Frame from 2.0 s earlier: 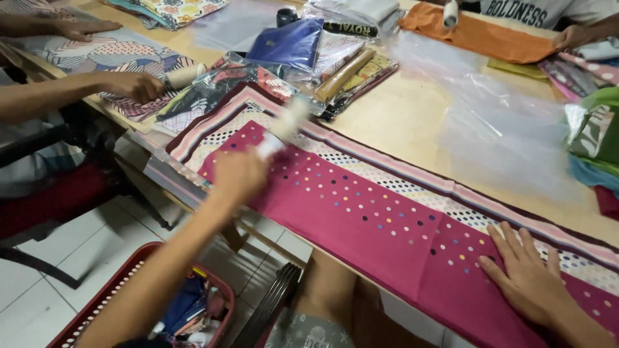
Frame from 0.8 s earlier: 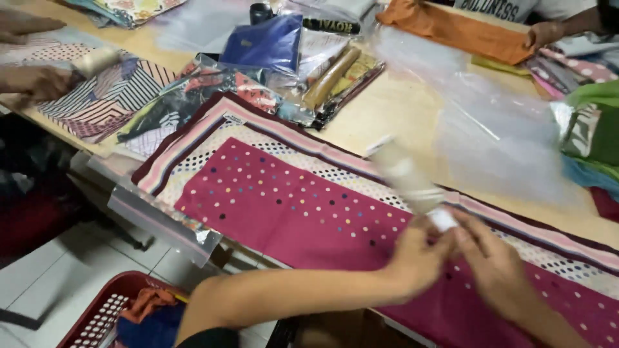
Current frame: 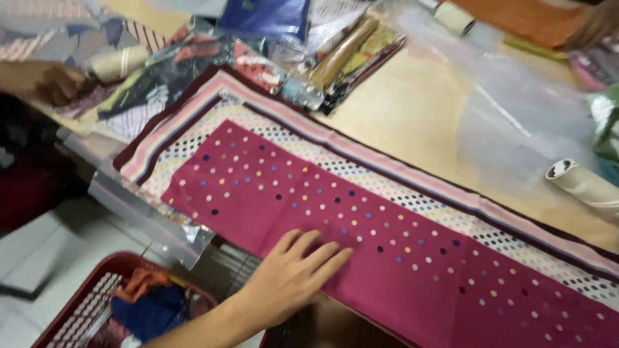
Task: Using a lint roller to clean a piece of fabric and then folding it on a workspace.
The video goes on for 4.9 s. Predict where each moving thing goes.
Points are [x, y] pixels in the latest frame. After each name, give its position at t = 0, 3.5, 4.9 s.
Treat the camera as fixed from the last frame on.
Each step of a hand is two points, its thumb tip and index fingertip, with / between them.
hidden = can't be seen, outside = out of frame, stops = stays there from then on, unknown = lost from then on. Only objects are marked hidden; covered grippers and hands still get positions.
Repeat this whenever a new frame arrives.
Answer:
magenta polka-dot scarf with striped border: [387, 237] [400, 270] [414, 241]

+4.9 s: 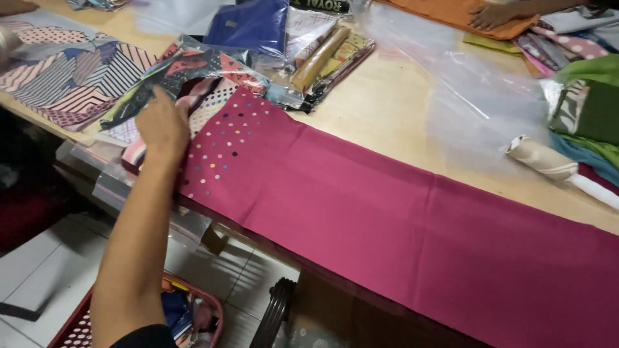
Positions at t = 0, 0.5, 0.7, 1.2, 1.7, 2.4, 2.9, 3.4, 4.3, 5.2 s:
lint roller with white handle: [559, 167] [559, 167] [559, 167] [589, 176] [524, 248] [587, 323] [565, 309] [544, 295] [219, 103] [141, 119]
magenta polka-dot scarf with striped border: [406, 232] [398, 248] stops
left hand: [187, 102]/[156, 93] [241, 116]/[230, 92] unknown

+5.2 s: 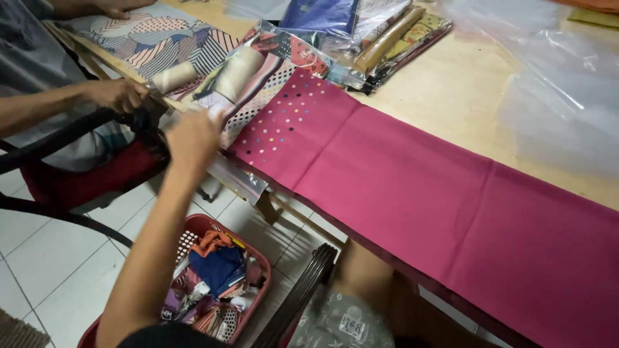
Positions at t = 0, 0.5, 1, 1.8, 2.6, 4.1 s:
lint roller with white handle: [228, 89] [176, 114] [161, 135] [329, 227] outside outside
left hand: [224, 116]/[207, 128] [178, 137]/[161, 154] [165, 157]/[154, 177] [291, 220]/[296, 234] [338, 178]/[333, 150] [354, 131]/[348, 111]

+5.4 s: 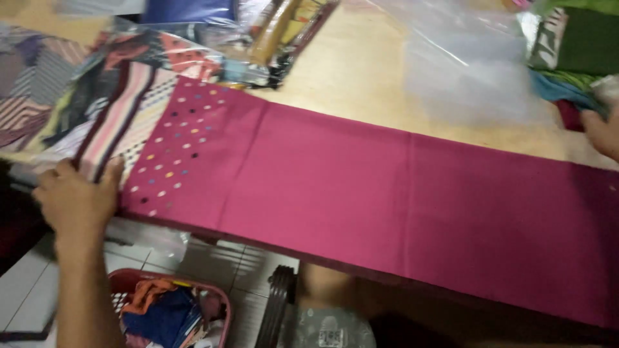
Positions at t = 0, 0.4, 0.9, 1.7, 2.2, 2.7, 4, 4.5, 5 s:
lint roller with white handle: [609, 95] hidden hidden outside stops
magenta polka-dot scarf with striped border: [377, 198] [364, 184] [386, 173] [437, 195] [433, 203] [416, 211] [528, 233] [534, 214] [528, 207]
left hand: [115, 162]/[63, 171] [105, 186]/[85, 190] [177, 162]/[155, 151] [250, 83]/[266, 67] outside outside [434, 134]/[433, 129] [446, 214]/[396, 217] [404, 237]/[382, 244]
right hand: [559, 103]/[585, 74] [302, 106]/[299, 83] [119, 124]/[167, 137] [319, 153]/[320, 138] outside outside outside outside [394, 124]/[392, 125]

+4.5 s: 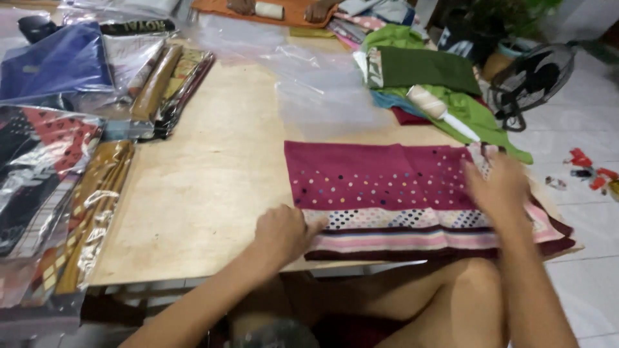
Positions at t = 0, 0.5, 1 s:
magenta polka-dot scarf with striped border: [416, 200] [403, 193] [346, 209]
left hand: [324, 216]/[290, 230] [299, 245]/[284, 257] [211, 278]/[191, 304]
right hand: [464, 165]/[484, 163] [279, 157]/[279, 158] [190, 165]/[194, 169]

